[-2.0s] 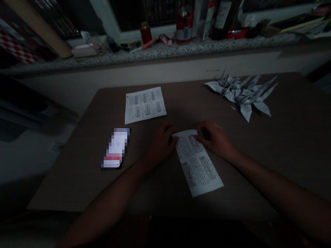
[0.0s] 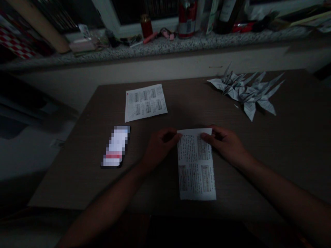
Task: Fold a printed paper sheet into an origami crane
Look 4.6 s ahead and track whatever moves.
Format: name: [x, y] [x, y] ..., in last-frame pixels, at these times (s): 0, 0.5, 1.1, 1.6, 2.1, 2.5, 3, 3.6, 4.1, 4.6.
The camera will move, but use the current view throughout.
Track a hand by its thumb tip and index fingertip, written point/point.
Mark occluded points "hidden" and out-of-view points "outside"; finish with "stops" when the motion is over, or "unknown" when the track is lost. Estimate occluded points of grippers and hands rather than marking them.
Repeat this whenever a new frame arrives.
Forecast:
folded printed paper sheet: [196, 163] [193, 158] [192, 157] [190, 154] [192, 147] [189, 139] [188, 137] stops
left hand: [181, 135]/[180, 136] [177, 132]/[175, 134] [176, 130]/[175, 132] [176, 130]/[174, 129] [184, 144]/[183, 130] [177, 139]/[182, 128] [182, 145]/[187, 131] [186, 145]/[185, 128] [188, 147]/[185, 128] [172, 144]/[172, 128]
right hand: [200, 134]/[200, 135] [209, 123]/[209, 130] [207, 129]/[206, 127] [186, 156]/[183, 132] [187, 151]/[188, 127] [194, 141]/[197, 125] [191, 143]/[193, 125] [187, 147]/[184, 127] [198, 144]/[199, 122] [198, 144]/[199, 123]

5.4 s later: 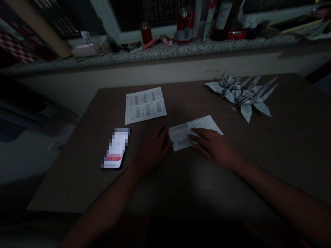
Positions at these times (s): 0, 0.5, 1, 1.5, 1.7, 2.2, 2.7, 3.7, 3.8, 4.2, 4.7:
folded printed paper sheet: [194, 133] [194, 133] [193, 132] [184, 128] [184, 128] [182, 129] [183, 132] [182, 135] [182, 135] [182, 138] [182, 139]
left hand: [172, 142]/[169, 128] [168, 141]/[169, 132] [177, 153]/[182, 141] [178, 153]/[183, 141] [177, 153]/[181, 141] [178, 147]/[180, 144] [176, 146]/[179, 143] [175, 138]/[175, 122] [175, 139]/[176, 125] [175, 141]/[176, 131] [176, 142]/[176, 128]
right hand: [194, 148]/[188, 137] [195, 147]/[189, 136] [195, 148]/[190, 136] [196, 151]/[192, 141] [197, 150]/[193, 143] [197, 148]/[192, 145] [198, 148]/[194, 142] [195, 140]/[199, 144] [195, 140]/[199, 142] [195, 141]/[189, 136] [194, 140]/[189, 131]

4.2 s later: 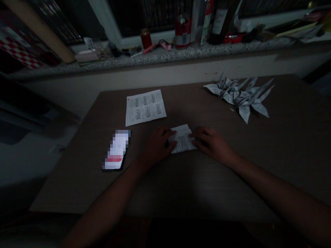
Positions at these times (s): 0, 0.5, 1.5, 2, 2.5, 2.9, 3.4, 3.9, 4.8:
folded printed paper sheet: [182, 139] [181, 140] [182, 143] [181, 148] [186, 150] [188, 153] [188, 152] [191, 156] [191, 157]
left hand: [175, 143]/[176, 132] [176, 143]/[176, 129] [177, 148]/[176, 132] [175, 142]/[177, 132] [180, 142]/[181, 134] [185, 147]/[185, 141] [184, 145]/[186, 140] [182, 142]/[182, 141] [183, 142]/[184, 143]
right hand: [194, 142]/[189, 137] [194, 141]/[189, 132] [192, 143]/[189, 130] [191, 144]/[188, 132] [193, 140]/[193, 141] [192, 141]/[193, 142] [192, 140]/[191, 142] [192, 142]/[193, 146] [192, 143]/[195, 147]

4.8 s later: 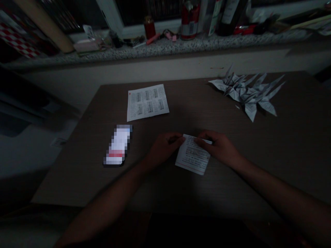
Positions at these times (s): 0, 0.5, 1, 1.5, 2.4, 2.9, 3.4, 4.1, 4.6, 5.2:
folded printed paper sheet: [193, 154] [194, 154] [194, 154] [194, 155] [190, 147] [190, 146] [189, 145] [185, 142] stops
left hand: [186, 139]/[187, 140] [185, 139]/[186, 140] [186, 139]/[186, 139] [186, 139]/[187, 142] [179, 131]/[179, 135] [178, 131]/[178, 135] [177, 132]/[177, 135] [173, 132]/[173, 134] [173, 132]/[174, 133] [186, 143]/[187, 132]
right hand: [195, 140]/[197, 145] [195, 140]/[197, 145] [195, 141]/[197, 144] [195, 140]/[197, 145] [201, 133]/[196, 139] [201, 133]/[197, 142] [199, 132]/[197, 140] [198, 143]/[191, 137] stops

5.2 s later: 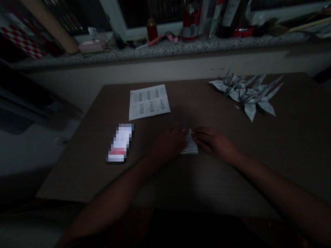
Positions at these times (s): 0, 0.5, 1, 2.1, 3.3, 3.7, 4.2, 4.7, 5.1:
folded printed paper sheet: [186, 141] [186, 141] [186, 141] [186, 142] [185, 140] [184, 139] [185, 139] [187, 142] [190, 155]
left hand: [186, 142]/[188, 131] [188, 144]/[190, 132] [188, 144]/[190, 132] [188, 144]/[192, 132] [180, 142]/[183, 128] [174, 141]/[177, 128] [175, 143]/[176, 127] [177, 134]/[178, 130] [186, 139]/[187, 134]
right hand: [197, 142]/[189, 137] [199, 130]/[195, 130] [196, 128]/[196, 129] [200, 150]/[200, 150] [188, 147]/[187, 129] [189, 147]/[187, 128] [190, 147]/[187, 129] [190, 149]/[187, 126] [191, 140]/[190, 142]

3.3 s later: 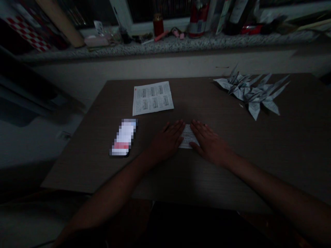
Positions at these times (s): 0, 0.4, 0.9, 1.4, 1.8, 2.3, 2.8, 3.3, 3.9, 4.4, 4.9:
folded printed paper sheet: [187, 136] [187, 136] [187, 136] [189, 139] [193, 151] [196, 139] [196, 140] [195, 141] [195, 140] [191, 141] [192, 140]
left hand: [183, 138]/[185, 125] [176, 137]/[180, 124] [177, 139]/[179, 123] [179, 130]/[181, 127] [189, 135]/[190, 130] [185, 132]/[185, 128] [185, 133]/[186, 128] [185, 133]/[186, 128] [184, 130]/[183, 128] [181, 131]/[183, 130] [193, 150]/[198, 142]
right hand: [190, 143]/[189, 125] [191, 143]/[189, 125] [192, 143]/[190, 125] [192, 145]/[190, 123] [194, 137]/[193, 138] [204, 127]/[204, 131] [204, 127]/[206, 130] [205, 127]/[206, 130] [204, 127]/[205, 130] [200, 130]/[201, 133] [200, 130]/[202, 133]

